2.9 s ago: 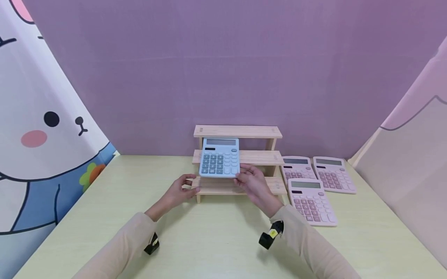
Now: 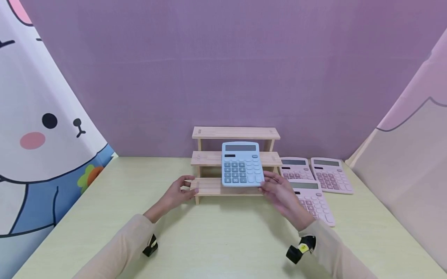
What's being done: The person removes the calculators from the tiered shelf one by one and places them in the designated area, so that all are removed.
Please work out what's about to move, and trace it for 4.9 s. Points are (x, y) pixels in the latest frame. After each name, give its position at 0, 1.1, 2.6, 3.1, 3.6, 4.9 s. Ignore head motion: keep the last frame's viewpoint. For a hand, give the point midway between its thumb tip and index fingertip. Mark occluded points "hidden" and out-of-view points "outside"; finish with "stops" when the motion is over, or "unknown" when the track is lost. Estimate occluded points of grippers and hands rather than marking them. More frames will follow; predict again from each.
light blue calculator: (242, 164) (264, 167) (300, 176) (313, 180) (324, 185) (347, 197)
right hand: (260, 179) (283, 183) (323, 194) (337, 199) (348, 204) (375, 215)

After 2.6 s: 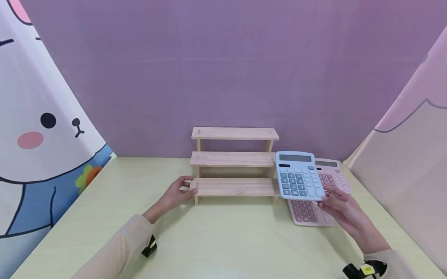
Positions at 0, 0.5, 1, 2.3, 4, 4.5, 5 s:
light blue calculator: (299, 176) (312, 180) (322, 185) (346, 197) hidden hidden hidden
right hand: (321, 194) (335, 199) (347, 204) (373, 215) unknown

